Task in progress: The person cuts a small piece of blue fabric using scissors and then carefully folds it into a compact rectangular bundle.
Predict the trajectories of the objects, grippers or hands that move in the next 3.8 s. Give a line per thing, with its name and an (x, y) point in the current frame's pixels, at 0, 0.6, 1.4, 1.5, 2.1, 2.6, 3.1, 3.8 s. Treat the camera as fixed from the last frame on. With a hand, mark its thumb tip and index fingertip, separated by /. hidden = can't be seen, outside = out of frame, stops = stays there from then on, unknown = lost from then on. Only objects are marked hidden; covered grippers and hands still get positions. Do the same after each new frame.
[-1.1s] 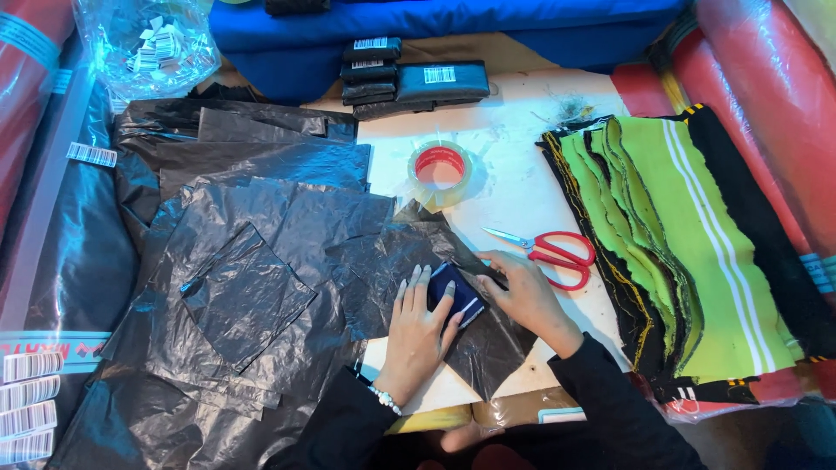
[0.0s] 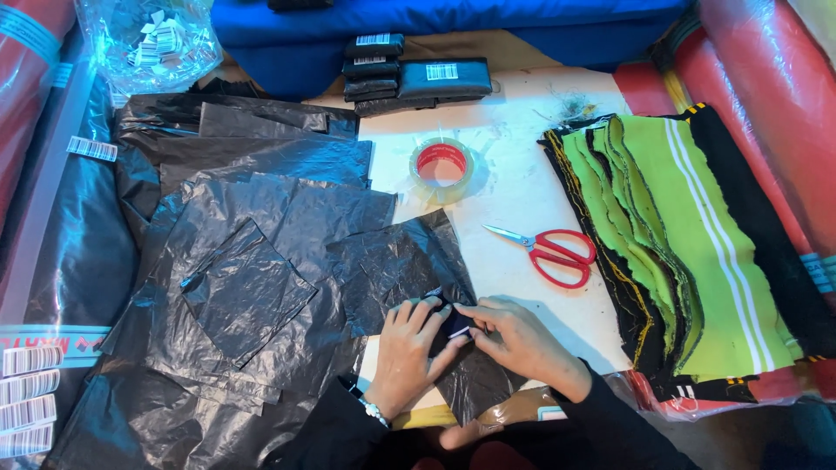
folded navy fabric with white stripes: (452, 324) (449, 326) (450, 315) (450, 316) (450, 312) (432, 309) (288, 322) (397, 297)
small black plastic sheet: (455, 332) (456, 331) (458, 325) (458, 327) (456, 327) (454, 329) (301, 233) (255, 258)
small black plastic sheet: (392, 270) (392, 270) (392, 270) (392, 270) (392, 270) (392, 270) (392, 270) (424, 276)
left hand: (462, 335)/(447, 310) (454, 332)/(447, 306) (459, 328)/(448, 298) (459, 328)/(446, 300) (460, 326)/(442, 288) (440, 317)/(433, 301) (280, 332)/(227, 289) (395, 292)/(369, 244)
right hand: (472, 332)/(454, 304) (468, 337)/(452, 319) (471, 322)/(447, 291) (469, 328)/(447, 292) (467, 334)/(449, 294) (463, 300)/(471, 305) (340, 240)/(341, 233) (434, 295)/(425, 257)

